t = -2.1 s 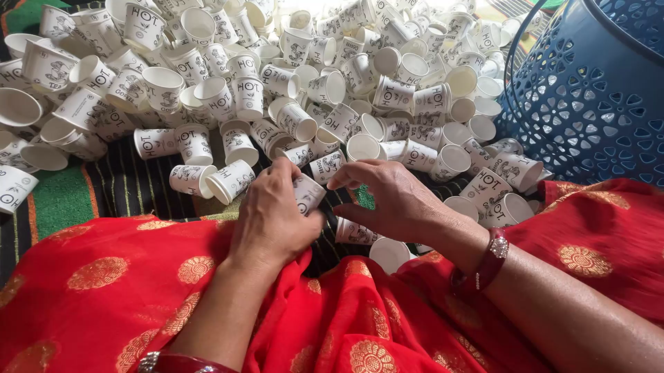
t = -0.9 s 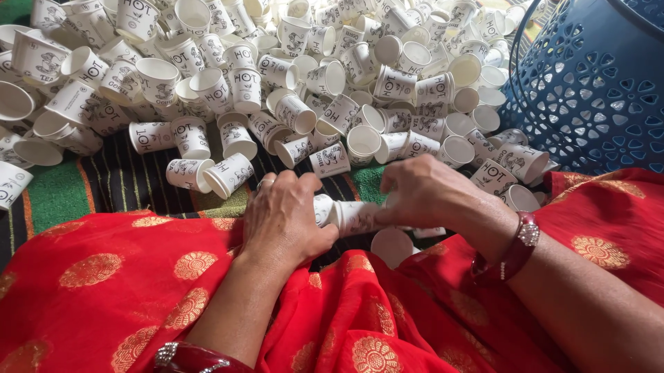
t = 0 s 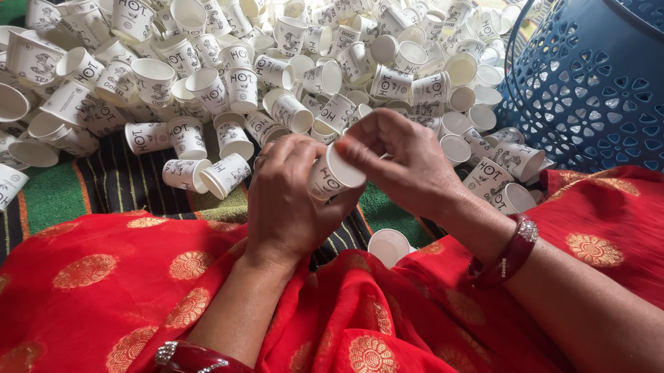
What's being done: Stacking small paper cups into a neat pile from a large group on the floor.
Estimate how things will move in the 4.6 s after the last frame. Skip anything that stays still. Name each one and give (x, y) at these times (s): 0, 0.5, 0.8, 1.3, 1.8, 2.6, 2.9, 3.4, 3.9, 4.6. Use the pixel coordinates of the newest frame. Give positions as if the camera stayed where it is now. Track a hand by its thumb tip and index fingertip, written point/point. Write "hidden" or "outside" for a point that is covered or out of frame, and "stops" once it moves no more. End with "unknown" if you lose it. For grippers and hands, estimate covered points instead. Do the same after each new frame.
stack of white paper cups: (335, 172) (326, 167) (326, 168) (345, 181) (348, 175) (349, 173) (348, 173) (342, 169) (338, 173) (347, 176)
white printed paper cup: (348, 149) (366, 114) (343, 132) (344, 151) (352, 150) hidden hidden hidden hidden hidden
white printed paper cup: hidden hidden hidden hidden hidden hidden hidden hidden (404, 107) (372, 151)
left hand: (356, 183)/(328, 149) (354, 175)/(320, 143) (355, 175)/(323, 146) (379, 187)/(328, 112) (379, 177)/(339, 136) (379, 179)/(342, 138) (377, 179)/(341, 137) (367, 173)/(336, 122) (357, 181)/(341, 117) (362, 190)/(352, 124)
right hand: (340, 156)/(354, 140) (384, 108)/(399, 80) (362, 127)/(368, 102) (350, 144)/(350, 126) (369, 174)/(361, 157) (364, 184)/(373, 165) (360, 184)/(358, 151) (367, 173)/(364, 142) (421, 117)/(410, 93) (372, 155)/(359, 141)

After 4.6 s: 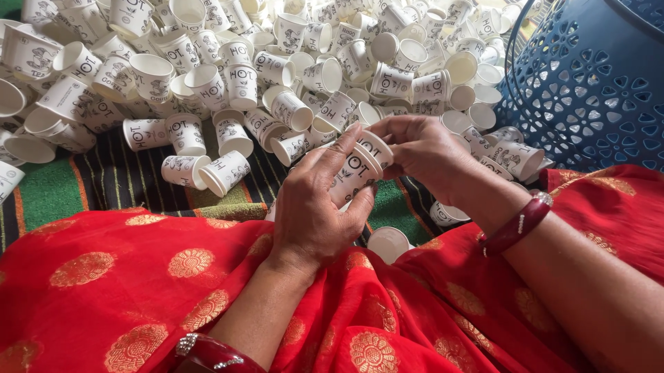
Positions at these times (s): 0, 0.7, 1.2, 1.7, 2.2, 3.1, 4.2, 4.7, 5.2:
stack of white paper cups: (351, 174) (346, 171) (336, 159) (333, 158) (328, 159) (341, 152) stops
white printed paper cup: hidden hidden hidden (367, 184) (393, 122) hidden hidden hidden hidden
white printed paper cup: hidden hidden hidden hidden hidden hidden hidden (340, 248) (356, 186)
left hand: (366, 188)/(357, 121) (365, 179)/(347, 123) (355, 166)/(328, 115) (354, 165)/(323, 117) (351, 164)/(324, 127) (357, 163)/(336, 118) stops
right hand: (375, 154)/(362, 140) (388, 131)/(379, 121) (343, 213)/(352, 190) (376, 171)/(373, 163) (406, 112)/(398, 109) (334, 184)/(330, 178) (302, 239)/(289, 203) (338, 222)/(333, 230) (345, 224)/(329, 199)

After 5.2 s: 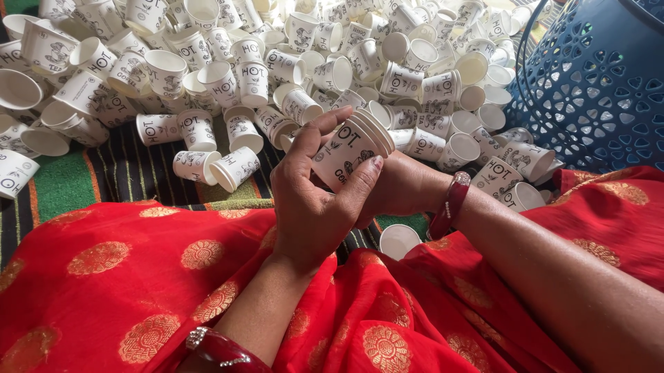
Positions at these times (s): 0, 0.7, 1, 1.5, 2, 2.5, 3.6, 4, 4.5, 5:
stack of white paper cups: (350, 149) (346, 151) (344, 153) (343, 154) (352, 157) (360, 154) (363, 150) (358, 152) (354, 156) (350, 149)
white printed paper cup: (365, 185) (388, 100) (405, 85) (389, 104) (375, 117) hidden hidden hidden hidden hidden
white printed paper cup: hidden hidden hidden hidden hidden hidden hidden (386, 90) (388, 98) (367, 118)
left hand: (368, 161)/(347, 111) (366, 161)/(345, 116) (365, 160)/(340, 118) (364, 158)/(338, 119) (368, 167)/(346, 125) (376, 160)/(352, 127) (381, 159)/(352, 121) (377, 159)/(350, 126) (373, 160)/(346, 129) (365, 158)/(340, 130)
right hand: (353, 222)/(337, 197) (372, 110)/(380, 96) (414, 72)/(412, 47) (386, 97)/(372, 71) (373, 108)/(350, 103) (407, 114)/(372, 123) (341, 196)/(337, 173) (414, 83)/(402, 90) (420, 80)/(409, 89) (396, 111)/(375, 110)

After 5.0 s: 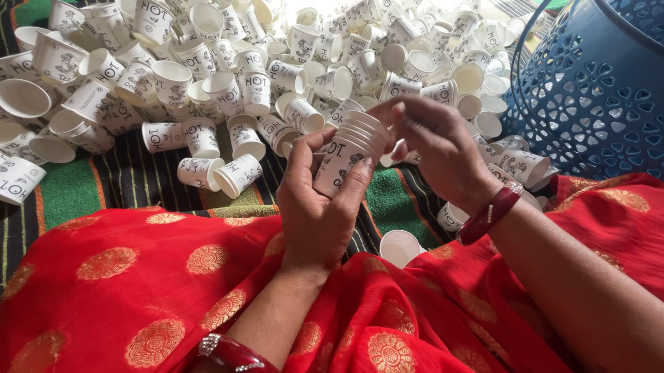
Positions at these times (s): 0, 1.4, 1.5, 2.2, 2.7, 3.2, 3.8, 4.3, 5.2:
stack of white paper cups: (349, 154) (355, 157) (354, 157) (350, 148) (346, 142) (345, 141) (347, 148) (346, 148) (341, 149)
white printed paper cup: (400, 248) (400, 105) (395, 110) (373, 113) hidden hidden hidden hidden hidden
white printed paper cup: hidden hidden hidden hidden hidden hidden hidden (391, 89) (371, 101)
right hand: (393, 116)/(373, 116) (420, 96)/(403, 92) (411, 102)/(394, 101) (346, 162)/(328, 157) (326, 233)/(305, 210) (323, 230)/(309, 208) (349, 164)/(353, 134) (392, 104)/(398, 89) (395, 113)/(390, 91)

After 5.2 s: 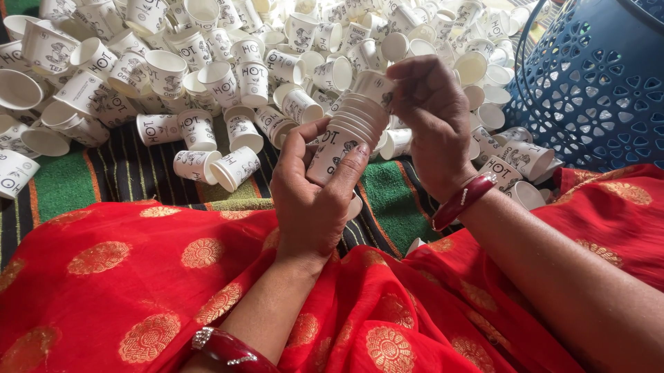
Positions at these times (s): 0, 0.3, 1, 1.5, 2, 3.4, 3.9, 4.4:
white printed paper cup: (376, 91) (359, 97) hidden hidden hidden hidden hidden hidden
white printed paper cup: hidden hidden hidden hidden (400, 86) (366, 90) hidden hidden
right hand: (399, 105)/(395, 81) (388, 95)/(374, 85) (369, 154)/(373, 155) (368, 138)/(379, 100) (428, 73)/(432, 56) (352, 184)/(347, 155) (366, 153)/(400, 102) (366, 151)/(385, 133)

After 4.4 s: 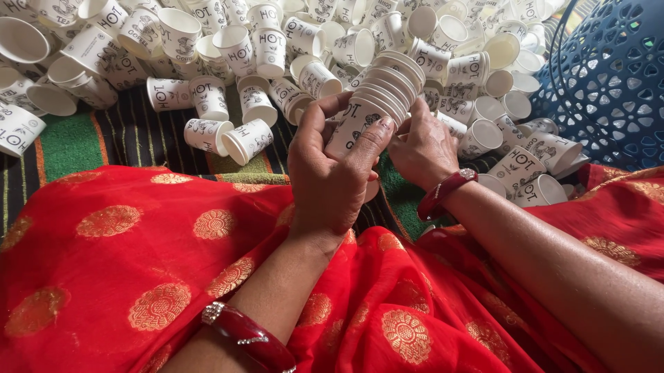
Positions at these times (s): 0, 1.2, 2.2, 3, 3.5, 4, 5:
stack of white paper cups: (373, 107) (370, 114) (372, 118) (380, 120) (376, 116) (370, 115) (374, 106)
white printed paper cup: hidden hidden (440, 47) (430, 55) (415, 64) (391, 75) hidden
left hand: (384, 123)/(360, 99) (384, 125)/(357, 105) (385, 130)/(361, 107) (389, 136)/(368, 109) (387, 130)/(366, 104) (378, 130)/(359, 107) (383, 124)/(361, 100)
right hand: (385, 134)/(406, 116) (489, 32)/(499, 8) (484, 28)/(488, 4) (474, 28)/(464, 27) (442, 45)/(433, 37) (415, 59)/(396, 60) (412, 140)/(451, 101)

